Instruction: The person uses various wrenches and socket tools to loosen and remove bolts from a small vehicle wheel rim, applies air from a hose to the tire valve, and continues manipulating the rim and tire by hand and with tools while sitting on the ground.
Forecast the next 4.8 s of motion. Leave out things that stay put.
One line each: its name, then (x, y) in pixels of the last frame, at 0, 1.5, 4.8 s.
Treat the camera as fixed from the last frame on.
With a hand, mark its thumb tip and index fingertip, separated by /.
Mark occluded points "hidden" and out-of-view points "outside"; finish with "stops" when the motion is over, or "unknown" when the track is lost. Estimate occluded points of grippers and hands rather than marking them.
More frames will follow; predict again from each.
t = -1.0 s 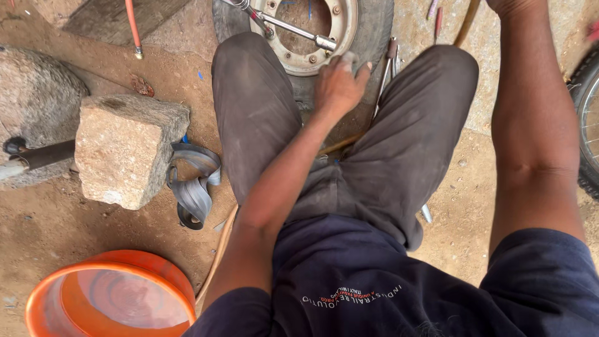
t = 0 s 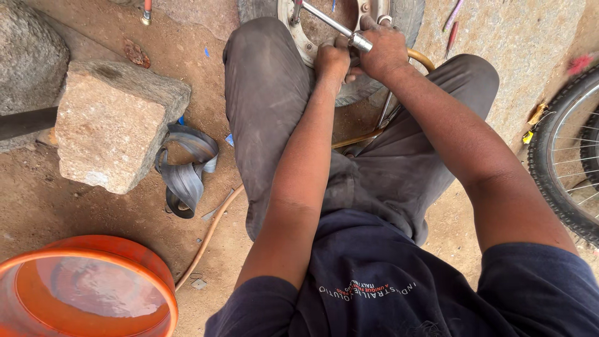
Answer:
tan air hose: (356, 140) (363, 139) (303, 132)
left hand: (343, 35)/(350, 45) (349, 41)/(351, 57) (297, 53)/(312, 51)
right hand: (357, 65)/(360, 50) (359, 54)/(364, 44) (370, 23)/(368, 13)

